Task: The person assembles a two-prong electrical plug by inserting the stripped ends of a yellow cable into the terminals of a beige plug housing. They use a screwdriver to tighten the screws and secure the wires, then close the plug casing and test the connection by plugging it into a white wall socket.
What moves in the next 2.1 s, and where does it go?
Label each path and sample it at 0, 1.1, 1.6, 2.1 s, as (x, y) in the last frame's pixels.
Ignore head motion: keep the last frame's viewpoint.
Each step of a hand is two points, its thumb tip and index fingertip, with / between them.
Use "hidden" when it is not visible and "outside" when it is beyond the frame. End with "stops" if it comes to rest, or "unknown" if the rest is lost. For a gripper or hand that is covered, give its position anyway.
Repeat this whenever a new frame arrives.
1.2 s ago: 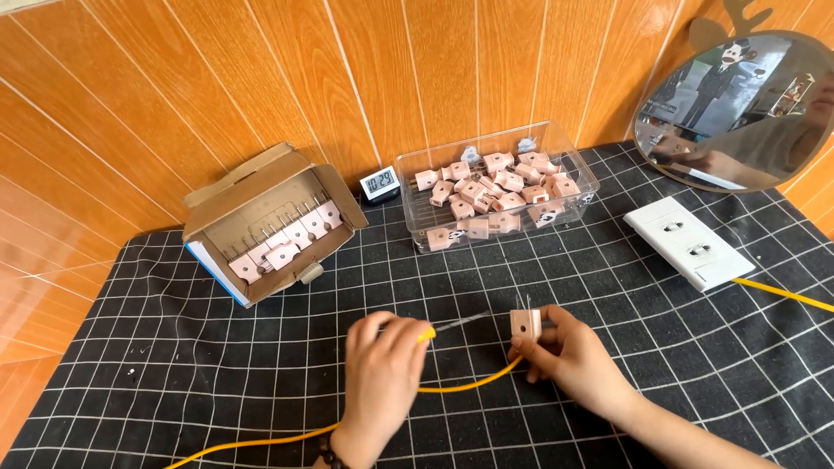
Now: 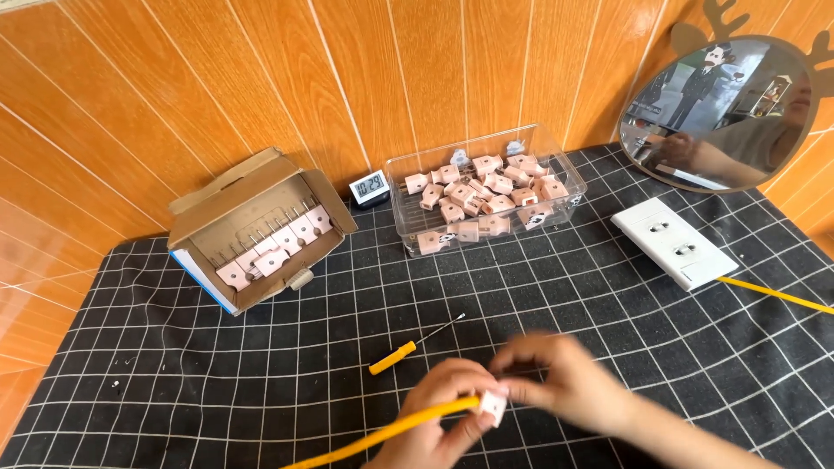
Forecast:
beige plug with yellow cable: (493, 405) (459, 373) (471, 376) (470, 381)
white wall socket with yellow cord: (672, 242) (494, 374) (494, 385) (493, 384)
left hand: (493, 417)/(499, 390) (467, 383)/(456, 360) (484, 396)/(471, 368) (474, 432)/(449, 339)
right hand: (494, 394)/(491, 375) (507, 423)/(488, 335) (502, 440)/(481, 351) (525, 457)/(488, 348)

